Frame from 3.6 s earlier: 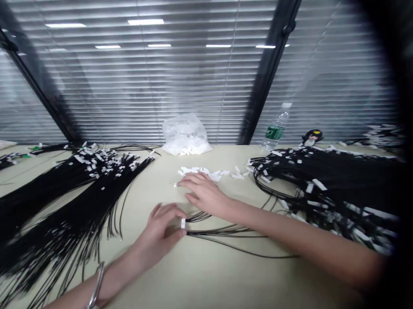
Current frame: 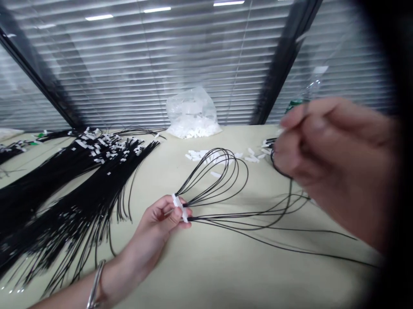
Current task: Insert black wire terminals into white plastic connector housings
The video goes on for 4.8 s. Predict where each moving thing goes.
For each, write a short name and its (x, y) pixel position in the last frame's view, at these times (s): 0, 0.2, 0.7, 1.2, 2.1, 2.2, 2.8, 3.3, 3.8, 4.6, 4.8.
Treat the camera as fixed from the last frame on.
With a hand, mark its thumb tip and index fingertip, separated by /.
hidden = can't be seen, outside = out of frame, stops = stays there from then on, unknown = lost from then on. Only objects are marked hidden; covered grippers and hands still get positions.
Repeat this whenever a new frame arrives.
black wire harness with white connectors: (208, 199) (205, 201) (210, 215) (210, 217) (208, 217) (208, 218) (204, 210) (207, 205) (205, 205) (204, 202) (203, 202)
left hand: (185, 207)/(186, 206) (191, 218)/(189, 216) (189, 226)/(192, 226) (189, 226)/(191, 227) (189, 227)/(193, 225) (190, 227)/(193, 226) (193, 227)/(193, 232) (188, 223)/(186, 226) (187, 222)/(187, 223) (184, 215)/(184, 218) (184, 215)/(184, 218)
right hand: (282, 141)/(262, 142) (222, 218)/(217, 227) (223, 215)/(224, 224) (223, 217)/(224, 226) (219, 226)/(222, 234) (220, 227)/(221, 236) (214, 227)/(209, 236) (227, 237)/(219, 242) (236, 238)/(223, 237) (234, 207)/(221, 211) (229, 209)/(215, 212)

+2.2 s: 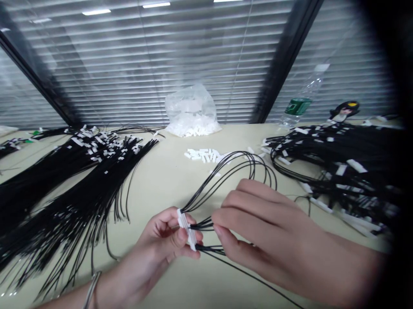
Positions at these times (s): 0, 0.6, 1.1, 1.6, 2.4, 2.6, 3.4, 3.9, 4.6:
black wire harness with white connectors: (209, 219) (205, 210) (208, 205) (205, 205) (204, 203) stops
left hand: (190, 228)/(193, 228) (194, 228)/(193, 234) (188, 224)/(186, 228) (187, 223)/(187, 224) (184, 216)/(184, 219) (184, 215)/(184, 219) (186, 217)/(188, 217) (186, 216)/(187, 214) (186, 216)/(188, 213)
right hand: (222, 228)/(223, 238) (215, 228)/(210, 238) (229, 240)/(221, 244) (238, 239)/(225, 239) (236, 207)/(222, 212) (231, 210)/(216, 213) (225, 226)/(213, 227) (235, 240)/(219, 237) (229, 231)/(218, 231)

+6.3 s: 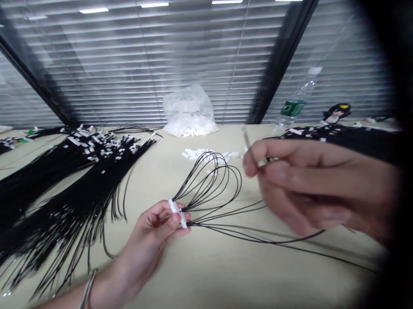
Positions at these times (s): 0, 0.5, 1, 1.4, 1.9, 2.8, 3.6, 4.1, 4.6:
black wire harness with white connectors: (205, 202) (205, 203) (207, 203) (202, 205) (202, 205) (202, 207) (205, 210) stops
left hand: (183, 214)/(183, 214) (183, 216)/(185, 212) (184, 216)/(185, 215) (184, 219)/(186, 217) (184, 220)/(187, 216) (184, 219)/(187, 216) (186, 224)/(190, 221) (186, 225)/(186, 226) (186, 227)/(186, 227)

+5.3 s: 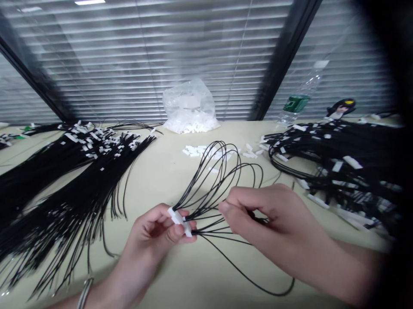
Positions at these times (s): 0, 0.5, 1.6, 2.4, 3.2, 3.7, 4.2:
black wire harness with white connectors: (209, 208) (207, 206) (205, 205) (209, 215) (198, 200) (215, 204) (212, 202)
left hand: (185, 222)/(187, 218) (186, 223)/(186, 222) (189, 228)/(186, 232) (194, 236)/(193, 238) (189, 222)/(184, 227) (190, 217)/(188, 219) (186, 216)/(184, 217)
right hand: (230, 215)/(253, 228) (219, 221)/(243, 235) (219, 224)/(214, 231) (209, 235)/(227, 250) (208, 227)/(202, 224) unknown

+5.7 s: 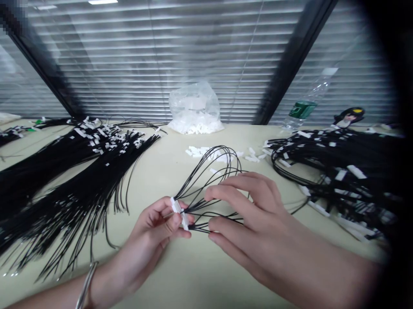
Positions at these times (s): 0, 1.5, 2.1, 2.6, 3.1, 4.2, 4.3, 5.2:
black wire harness with white connectors: (203, 201) (204, 201) (182, 175) (178, 174) (198, 187) (206, 205) stops
left hand: (185, 215)/(187, 213) (185, 214)/(187, 212) (162, 188)/(162, 185) (162, 188)/(160, 190) (177, 203)/(174, 201) (189, 227)/(191, 222) (189, 227)/(191, 223) (194, 229)/(190, 233)
right hand: (223, 229)/(221, 229) (221, 225)/(222, 229) (252, 165)/(252, 167) unknown

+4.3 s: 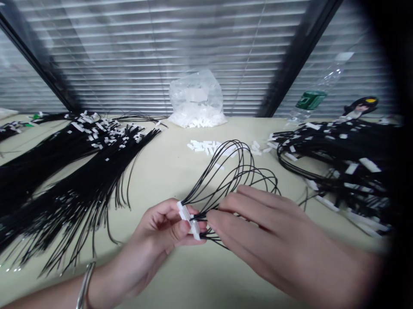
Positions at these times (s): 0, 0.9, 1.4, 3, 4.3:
black wire harness with white connectors: (210, 201) (213, 201) (209, 187) (206, 182) (215, 204)
left hand: (193, 224)/(195, 220) (198, 226)/(194, 231) (181, 204)/(181, 203) (180, 201)/(177, 200) (196, 228)/(194, 230)
right hand: (225, 229)/(222, 235) (225, 233)/(205, 229) (235, 244)/(240, 242) unknown

